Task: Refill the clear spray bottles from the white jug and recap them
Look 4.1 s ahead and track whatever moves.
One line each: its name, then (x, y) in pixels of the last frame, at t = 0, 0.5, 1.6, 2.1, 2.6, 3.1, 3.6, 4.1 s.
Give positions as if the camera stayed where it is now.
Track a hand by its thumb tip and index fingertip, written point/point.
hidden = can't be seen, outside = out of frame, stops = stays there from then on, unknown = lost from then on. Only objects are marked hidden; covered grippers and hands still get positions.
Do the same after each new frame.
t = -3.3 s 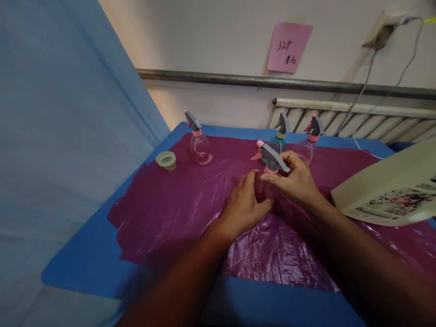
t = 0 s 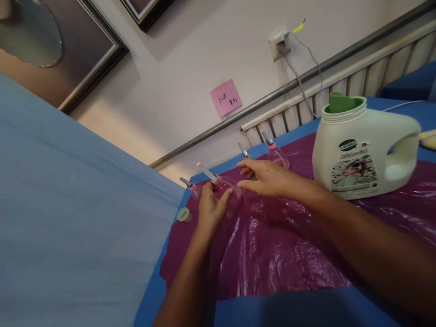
clear green spray bottle: (249, 163) (249, 163) (251, 167) (248, 199) (249, 220) (254, 221) stops
grey and green spray head: (243, 151) (243, 151) (242, 150) (231, 173) (236, 198) (231, 200) (233, 206) (236, 204)
right hand: (240, 187)/(235, 170) (243, 210)/(238, 202) (242, 237)/(241, 223) (249, 176)/(246, 170) (246, 212)/(250, 202) (247, 211)/(240, 204) (247, 212)/(233, 188) (251, 212)/(231, 184)

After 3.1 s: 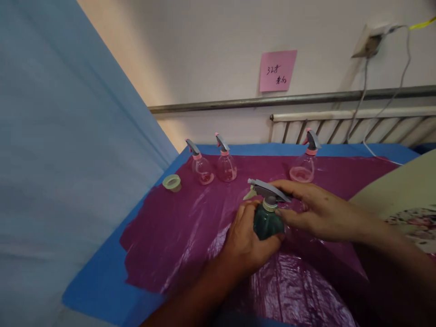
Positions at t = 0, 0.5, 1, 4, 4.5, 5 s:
clear green spray bottle: (268, 223) (270, 224) (271, 224) hidden (339, 234) (365, 243)
grey and green spray head: (267, 192) (269, 200) (273, 199) (179, 235) stops
white jug with green spout: (405, 200) (405, 200) (405, 200) (405, 200) (405, 200) (416, 192)
left hand: (279, 235)/(265, 202) (278, 237)/(278, 215) (276, 236)/(276, 214) unknown
right hand: (274, 211)/(263, 199) (275, 212)/(262, 176) (277, 214)/(261, 171) (276, 214)/(261, 192) outside outside

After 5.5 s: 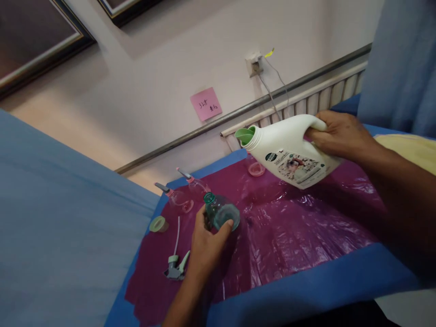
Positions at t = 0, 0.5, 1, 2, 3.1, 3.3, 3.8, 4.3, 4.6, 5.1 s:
clear green spray bottle: (222, 213) (209, 212) (211, 205) (208, 199) (209, 192) (209, 191) (211, 189) (216, 184) (221, 182) (221, 182)
white jug with green spout: (293, 153) (284, 169) (286, 172) stops
left hand: (231, 218)/(214, 203) (219, 219)/(200, 200) (218, 215)/(202, 193) (207, 212)/(206, 183) (196, 208)/(208, 179) (196, 207)/(208, 178) (197, 202)/(207, 176) (199, 194)/(214, 171) (201, 192)/(224, 166) (203, 190)/(225, 167)
right hand: (305, 133)/(312, 135) (280, 154)/(290, 151) (280, 155)/(289, 153) (278, 158)/(287, 155) (278, 154)/(285, 155) stops

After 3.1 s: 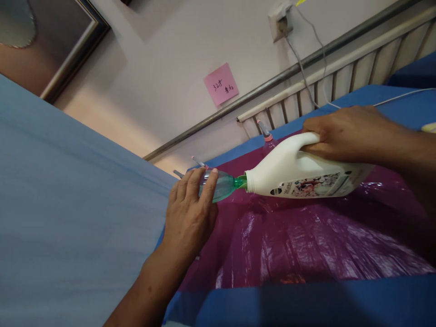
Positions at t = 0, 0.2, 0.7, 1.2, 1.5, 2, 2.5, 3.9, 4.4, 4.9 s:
clear green spray bottle: (218, 184) (218, 184) (220, 182) (225, 178) (229, 177) (229, 176) (219, 179) (252, 203) (259, 201) (256, 201)
grey and green spray head: (194, 249) (194, 249) (194, 249) (194, 249) (194, 249) (194, 249) (194, 249) (194, 249) (190, 265) (164, 212)
white jug with green spout: (305, 168) (306, 168) (307, 167) (308, 168) (310, 167) (311, 168) (312, 170) (222, 243) stops
left hand: (206, 199)/(216, 172) (206, 199)/(216, 171) (206, 194)/(216, 169) (207, 187)/(223, 165) (210, 185)/(233, 160) (211, 184)/(234, 161) (210, 193)/(220, 167) (261, 216)/(244, 193) (270, 215)/(248, 193) unknown

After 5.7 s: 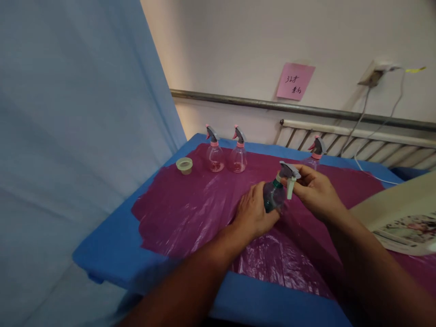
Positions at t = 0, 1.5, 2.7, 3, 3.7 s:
grey and green spray head: (289, 175) (282, 178) (279, 178) (279, 177) (284, 180)
left hand: (277, 210)/(268, 186) (276, 209)/(276, 176) (275, 209)/(278, 176) (275, 209)/(278, 177) (278, 209)/(274, 174)
right hand: (277, 181)/(281, 172) (282, 182)/(292, 161) (275, 184)/(289, 163) (280, 186)/(289, 164) (274, 188)/(286, 166)

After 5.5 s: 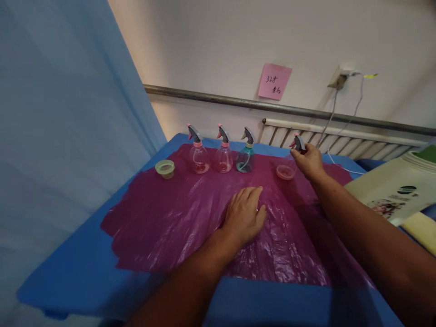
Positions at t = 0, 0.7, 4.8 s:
white jug with green spout: (395, 189) (395, 189) (361, 172)
clear pink spray bottle: (288, 167) (271, 203) (256, 198)
grey and pink spray head: (298, 144) (276, 173) (197, 178)
left hand: (262, 207)/(263, 190) (276, 213)/(263, 183) (257, 205)/(243, 181)
right hand: (291, 150)/(295, 150) (269, 187)/(271, 180) (383, 164)/(379, 165)

